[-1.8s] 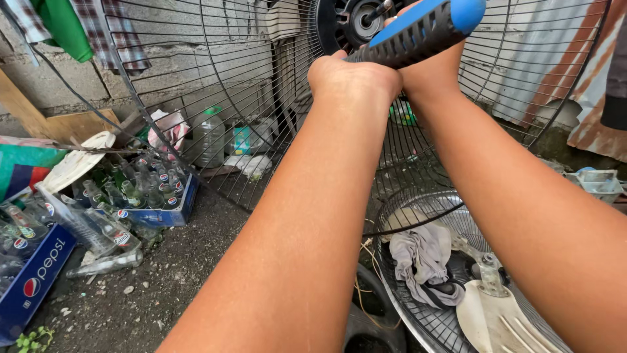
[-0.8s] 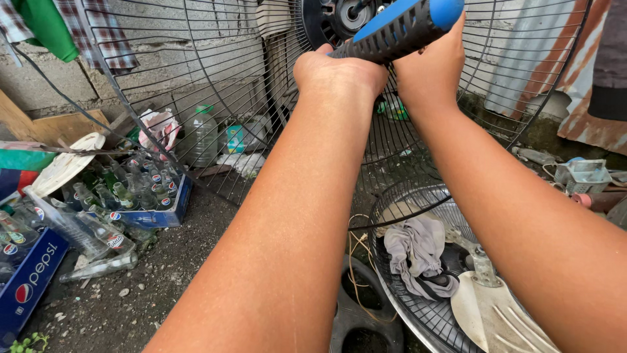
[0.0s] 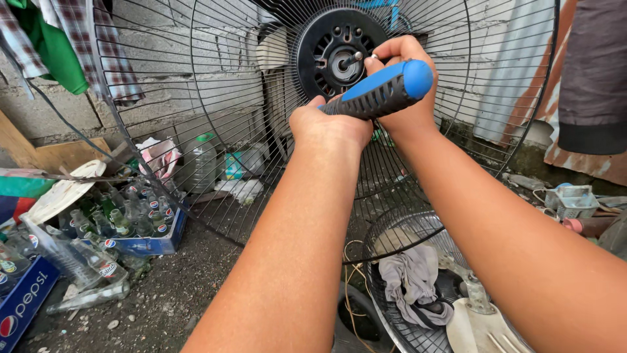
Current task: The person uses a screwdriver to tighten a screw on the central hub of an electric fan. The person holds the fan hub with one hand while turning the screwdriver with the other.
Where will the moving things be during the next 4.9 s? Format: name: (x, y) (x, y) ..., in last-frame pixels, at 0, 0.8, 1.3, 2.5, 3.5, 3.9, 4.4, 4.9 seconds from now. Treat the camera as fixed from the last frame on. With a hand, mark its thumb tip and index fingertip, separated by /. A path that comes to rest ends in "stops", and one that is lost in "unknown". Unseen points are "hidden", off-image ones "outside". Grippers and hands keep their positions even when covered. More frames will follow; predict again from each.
blue and black screwdriver: (361, 100) (361, 87) (364, 83) (352, 217) (298, 176) (296, 175) (292, 181) (303, 181)
small silver screw: (373, 57) hidden hidden (363, 61) (364, 69) (366, 65) (370, 68) (381, 58)
left hand: (322, 101)/(337, 87) (321, 97)/(333, 89) (323, 96)/(339, 91) (331, 179)/(341, 187) (311, 174)/(309, 179) (314, 164)/(310, 178) (310, 162)/(308, 179) (320, 160)/(315, 181)
right hand: (366, 65)/(376, 61) (384, 79)/(391, 74) (371, 70)/(375, 62) (363, 67)/(375, 64) (361, 72)/(373, 69) (362, 67)/(375, 65) (368, 70)/(374, 65) (379, 60)/(377, 57)

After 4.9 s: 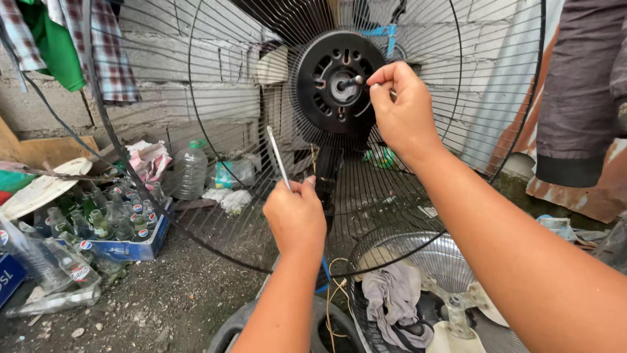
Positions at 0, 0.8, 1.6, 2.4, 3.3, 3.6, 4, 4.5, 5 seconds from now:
small silver screw: (375, 85) (359, 64) (346, 66) (339, 61) (343, 62) (344, 61) (343, 60) (346, 62) (348, 63)
right hand: (374, 87)/(372, 84) (366, 68)/(366, 60) (353, 71)/(360, 66) (343, 64)/(359, 68) (345, 71)/(355, 57) (344, 68)/(357, 65) (345, 66)/(355, 64) (349, 73)/(357, 60) (344, 74)/(364, 57)

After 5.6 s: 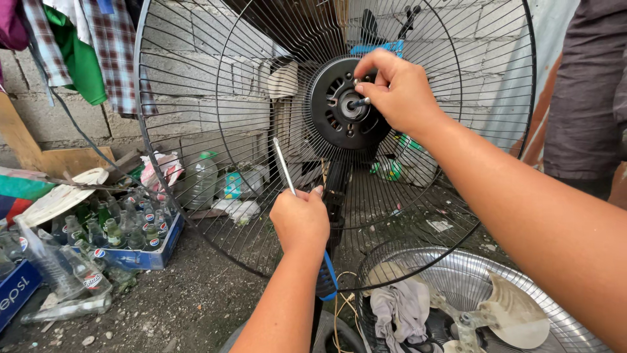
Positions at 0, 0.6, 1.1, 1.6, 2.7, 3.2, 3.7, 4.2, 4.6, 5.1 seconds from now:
blue and black screwdriver: (302, 213) (301, 216) (304, 224) (318, 240) (331, 211) (334, 173) (387, 137) (424, 126) (419, 133) (418, 124)
left hand: (319, 187)/(313, 204) (318, 188)/(311, 206) (314, 188)/(309, 206) (309, 202)/(313, 208) (296, 165)/(328, 148) (299, 132)/(315, 132) (313, 72)/(354, 115) (353, 80)/(371, 113) (372, 86)/(390, 94) (371, 80)/(387, 96)
right hand: (359, 88)/(363, 79) (356, 85)/(364, 82) (352, 87)/(366, 89) (354, 94)/(365, 91) (322, 153)/(324, 147) (339, 130)/(330, 136) (387, 124)/(365, 124) (448, 103)/(413, 120) (431, 110)/(403, 131) (421, 94)/(399, 120)

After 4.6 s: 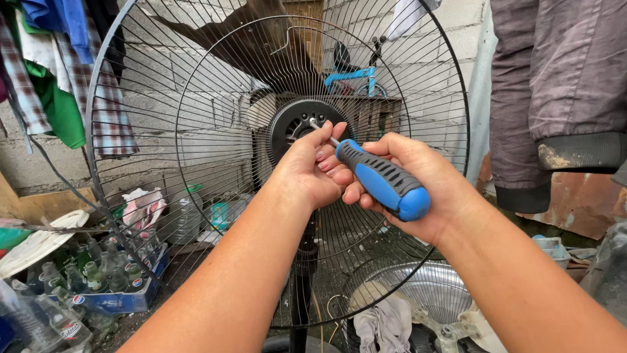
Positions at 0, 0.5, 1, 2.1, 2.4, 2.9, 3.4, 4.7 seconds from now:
blue and black screwdriver: (362, 164) (361, 156) (358, 130) (348, 123) (346, 118) (354, 131) (358, 134) (342, 144)
left hand: (325, 122)/(343, 127) (324, 116)/(340, 129) (318, 106)/(306, 140) (323, 106)/(315, 135) (330, 104)/(313, 128) (329, 104)/(322, 129) (328, 110)/(316, 134) (321, 114)/(308, 141)
right hand: (370, 144)/(349, 163) (360, 131)/(346, 153) (373, 112)/(334, 120) (346, 80)/(335, 111) (358, 117)/(330, 121) (349, 89)/(330, 122) (367, 83)/(333, 131) (341, 110)/(332, 133)

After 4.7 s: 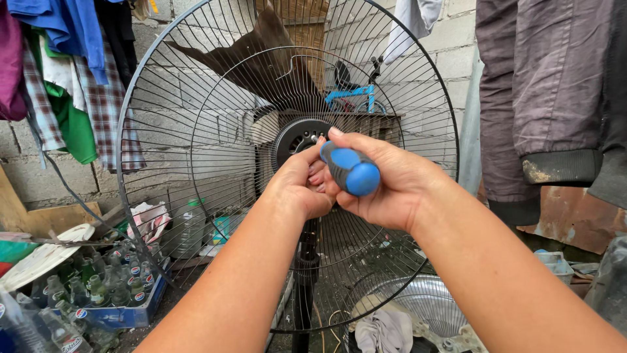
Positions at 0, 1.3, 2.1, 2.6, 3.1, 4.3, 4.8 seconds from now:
blue and black screwdriver: (341, 162) (340, 162) (359, 151) (342, 140) (351, 152) (357, 136) (353, 151)
left hand: (321, 134)/(310, 159) (319, 135)/(314, 160) (329, 129)/(323, 155) (321, 124)/(317, 152) (325, 128)/(319, 157) (321, 126)/(330, 146) (325, 119)/(316, 165)
right hand: (339, 132)/(331, 152) (339, 122)/(329, 162) (355, 126)/(330, 138) (352, 115)/(336, 139) (344, 113)/(326, 159) (364, 128)/(346, 129) (357, 122)/(349, 149)

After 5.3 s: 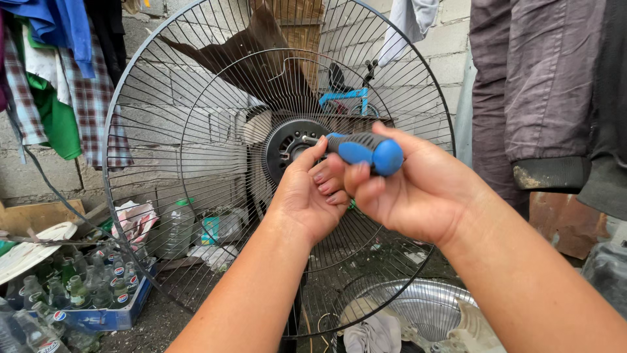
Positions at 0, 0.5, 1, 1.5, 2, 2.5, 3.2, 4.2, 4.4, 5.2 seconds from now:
blue and black screwdriver: (353, 148) (354, 162) (350, 156) (362, 134) (349, 124) (327, 122) (326, 120) (319, 121) (323, 110) (349, 129)
left hand: (320, 133)/(313, 171) (321, 142)/(330, 166) (318, 127)/(319, 173) (328, 116)/(331, 153) (308, 128)/(339, 146) (292, 113)/(305, 153) (295, 119)/(320, 132) (297, 117)/(324, 113) (296, 114)/(334, 113) (311, 116)/(319, 150)
right hand: (378, 124)/(342, 149) (371, 165)/(342, 161) (365, 130)/(350, 172) (374, 111)/(387, 101) (319, 126)/(358, 124) (312, 143)/(329, 101) (309, 141)/(328, 109) (295, 141)/(316, 109) (296, 126)/(331, 116) (324, 136)/(362, 102)

